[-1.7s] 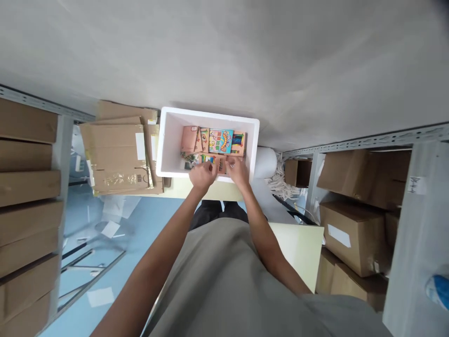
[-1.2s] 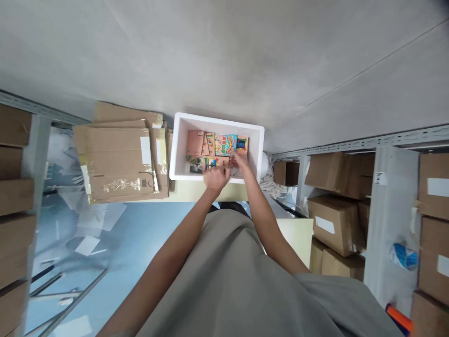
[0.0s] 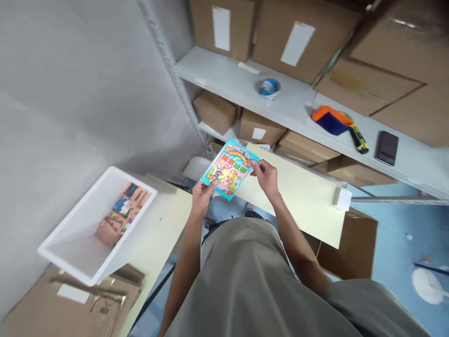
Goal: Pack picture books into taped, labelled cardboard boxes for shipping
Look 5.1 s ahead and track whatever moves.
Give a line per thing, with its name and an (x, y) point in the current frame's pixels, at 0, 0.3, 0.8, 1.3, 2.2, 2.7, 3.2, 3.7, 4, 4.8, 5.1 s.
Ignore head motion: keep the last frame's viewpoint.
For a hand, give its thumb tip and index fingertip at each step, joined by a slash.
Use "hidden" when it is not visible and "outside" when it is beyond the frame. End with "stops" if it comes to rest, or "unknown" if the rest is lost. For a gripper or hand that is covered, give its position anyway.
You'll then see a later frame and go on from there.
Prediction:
turquoise picture book: (229, 168) (274, 162) (289, 168) (245, 173) (210, 187) (258, 176) (268, 179) (275, 184) (264, 183) (270, 182) (278, 177)
left hand: (218, 182)/(215, 176) (277, 173)/(269, 170) (292, 188)/(289, 178) (247, 186)/(244, 183) (200, 197)/(208, 198) (251, 190)/(247, 181) (266, 188)/(264, 187) (269, 192)/(262, 187) (266, 192)/(265, 194) (269, 190)/(264, 188) (286, 194)/(282, 186)
right hand: (252, 162)/(254, 172) (297, 164)/(293, 167) (303, 169)/(296, 172) (259, 176)/(257, 169) (216, 186)/(217, 181) (263, 178)/(260, 180) (287, 182)/(282, 175) (291, 186)/(280, 187) (281, 188)/(277, 176) (289, 182)/(282, 173) (288, 187)/(276, 185)

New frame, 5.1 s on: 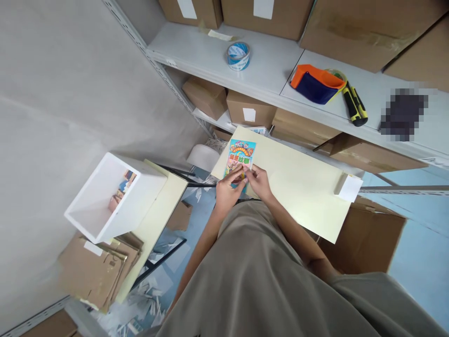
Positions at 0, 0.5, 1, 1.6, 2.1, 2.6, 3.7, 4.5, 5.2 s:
turquoise picture book: (240, 159) (239, 179) (240, 172) (248, 170) (240, 152) (243, 140) stops
translucent white foam wrapping sheet: hidden hidden hidden hidden hidden (246, 166) (235, 153) (277, 182) (274, 176)
left hand: (244, 178)/(243, 169) (226, 179)/(225, 179) (222, 179)/(223, 175) (229, 170)/(233, 171) (227, 157)/(229, 153) (225, 146)/(228, 143) (207, 142)/(207, 143) (248, 177)/(246, 168) (256, 174)/(259, 171)
right hand: (242, 169)/(238, 168) (250, 177)/(247, 175) (254, 169)/(250, 159) (262, 165)/(258, 174) (246, 154)/(249, 154) (248, 151)/(250, 153) (277, 171)/(278, 178) (316, 201)/(314, 204) (312, 185)/(309, 184)

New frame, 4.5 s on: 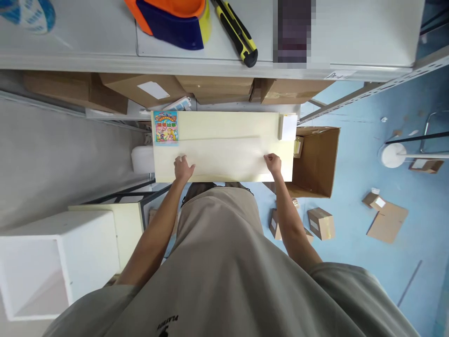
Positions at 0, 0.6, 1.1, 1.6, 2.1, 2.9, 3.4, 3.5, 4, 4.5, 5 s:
turquoise picture book: (166, 127) (166, 127) (165, 127) (174, 128) (185, 129) (238, 157) (236, 157) (235, 157) stops
translucent white foam wrapping sheet: (221, 158) (211, 158) (211, 158) (211, 158) (211, 158) (211, 158) (208, 159) (208, 159) (202, 159) (199, 159) (197, 157)
left hand: (194, 165)/(188, 157) (199, 159)/(201, 154) (158, 138)/(155, 134) unknown
right hand: (264, 156)/(265, 158) (252, 146)/(250, 146) (173, 157)/(170, 150) (177, 161)/(172, 148) (196, 141)/(192, 144) (250, 164)/(249, 166) (260, 164)/(259, 165) (261, 164)/(259, 165) (236, 167)/(233, 166) (235, 166)/(234, 163) (240, 159)/(241, 163)

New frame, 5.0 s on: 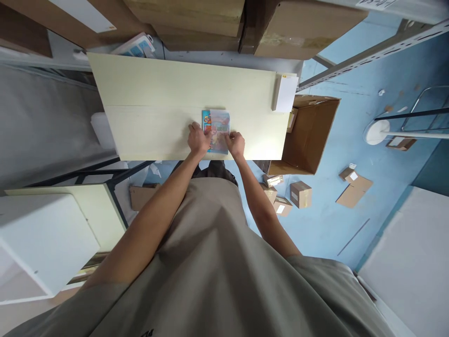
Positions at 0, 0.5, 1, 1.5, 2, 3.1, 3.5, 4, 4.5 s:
turquoise picture book: (215, 130) (213, 125) (209, 128) (194, 133) (192, 129) (213, 116) (212, 120) stops
translucent white foam wrapping sheet: (167, 130) (159, 132) (156, 134) (153, 135) (147, 130) (163, 123) (163, 130) (153, 121) (153, 121)
yellow and black utility knife: outside outside outside outside outside outside outside outside (234, 75)
left hand: (210, 132)/(203, 128) (219, 148)/(220, 139) (204, 150)/(205, 140) (178, 148)/(179, 145) (174, 146)/(175, 138) (200, 126)/(199, 115) (207, 134)/(207, 124) outside (186, 123)/(190, 109)
right hand: (226, 133)/(226, 139) (222, 129)/(218, 123) (201, 92)/(211, 103) (174, 118)/(180, 112) (195, 127)/(203, 119) (216, 116)/(218, 112) (228, 117)/(229, 110) outside (228, 91)/(241, 73)

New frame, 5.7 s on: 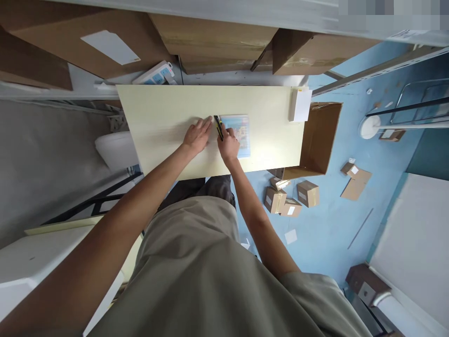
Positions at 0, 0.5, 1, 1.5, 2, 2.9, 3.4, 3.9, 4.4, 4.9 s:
turquoise picture book: (238, 134) (238, 134) (238, 134) (238, 134) (238, 134) (236, 135) (242, 138) (239, 134) (177, 138) (152, 126)
translucent white foam wrapping sheet: (181, 140) (181, 140) (181, 140) (181, 140) (181, 140) (199, 145) (240, 138) (234, 136) (176, 139) (151, 126)
yellow and black utility knife: (220, 128) (221, 145) (226, 174) (251, 170) outside outside stops
left hand: (217, 143)/(216, 122) (220, 145)/(217, 123) (219, 149)/(215, 125) (217, 148)/(221, 136) (290, 52)/outside (230, 152)/(227, 142) (227, 141)/(221, 137) (210, 150)/(204, 148) (148, 153)/(154, 147) (130, 127)/(132, 127)
right hand: (221, 137)/(222, 123) (222, 153)/(223, 141) (226, 181)/(227, 170) (249, 177)/(253, 164) outside (248, 138)/(250, 134) (248, 141)/(247, 135) (258, 151)/(252, 131) (175, 152)/(184, 136) (156, 129)/(160, 121)

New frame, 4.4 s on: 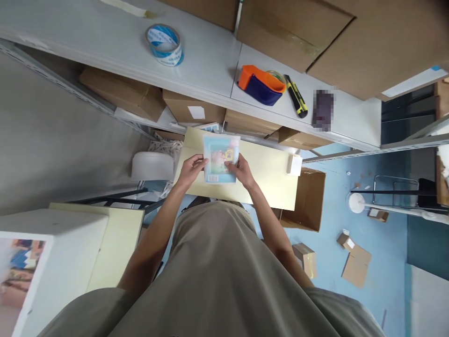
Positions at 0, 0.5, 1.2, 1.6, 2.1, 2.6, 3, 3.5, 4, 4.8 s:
turquoise picture book: (221, 159) (196, 153) (197, 147) stops
translucent white foam wrapping sheet: (221, 159) (196, 153) (197, 147) stops
left hand: (208, 161)/(207, 160) (186, 150)/(186, 150) (184, 154)/(186, 152) (169, 203)/(171, 200) (107, 299)/(102, 290) outside outside outside outside outside
right hand: (225, 163)/(228, 158) (201, 155)/(205, 151) (203, 156)/(206, 153) (192, 191)/(193, 186) (128, 294)/(133, 274) outside outside outside/(79, 336) outside/(88, 335) outside

